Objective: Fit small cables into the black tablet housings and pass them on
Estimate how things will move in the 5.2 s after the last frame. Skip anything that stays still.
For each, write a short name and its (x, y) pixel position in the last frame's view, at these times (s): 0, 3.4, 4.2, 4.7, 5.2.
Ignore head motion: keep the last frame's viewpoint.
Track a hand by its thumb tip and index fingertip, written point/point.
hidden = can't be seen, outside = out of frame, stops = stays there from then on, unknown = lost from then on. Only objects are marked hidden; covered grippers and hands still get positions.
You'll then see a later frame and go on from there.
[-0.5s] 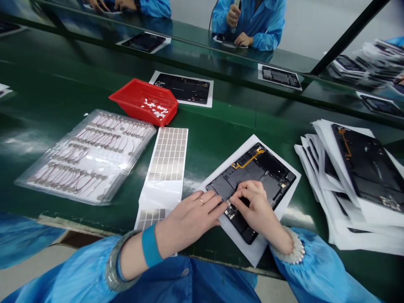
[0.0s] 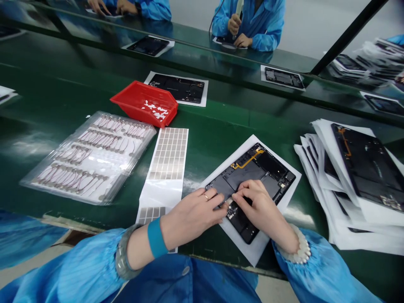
left hand: (221, 215)/(225, 206) (111, 177)/(113, 181) (102, 193)/(96, 197) (104, 190)/(89, 200) (99, 183)/(93, 191)

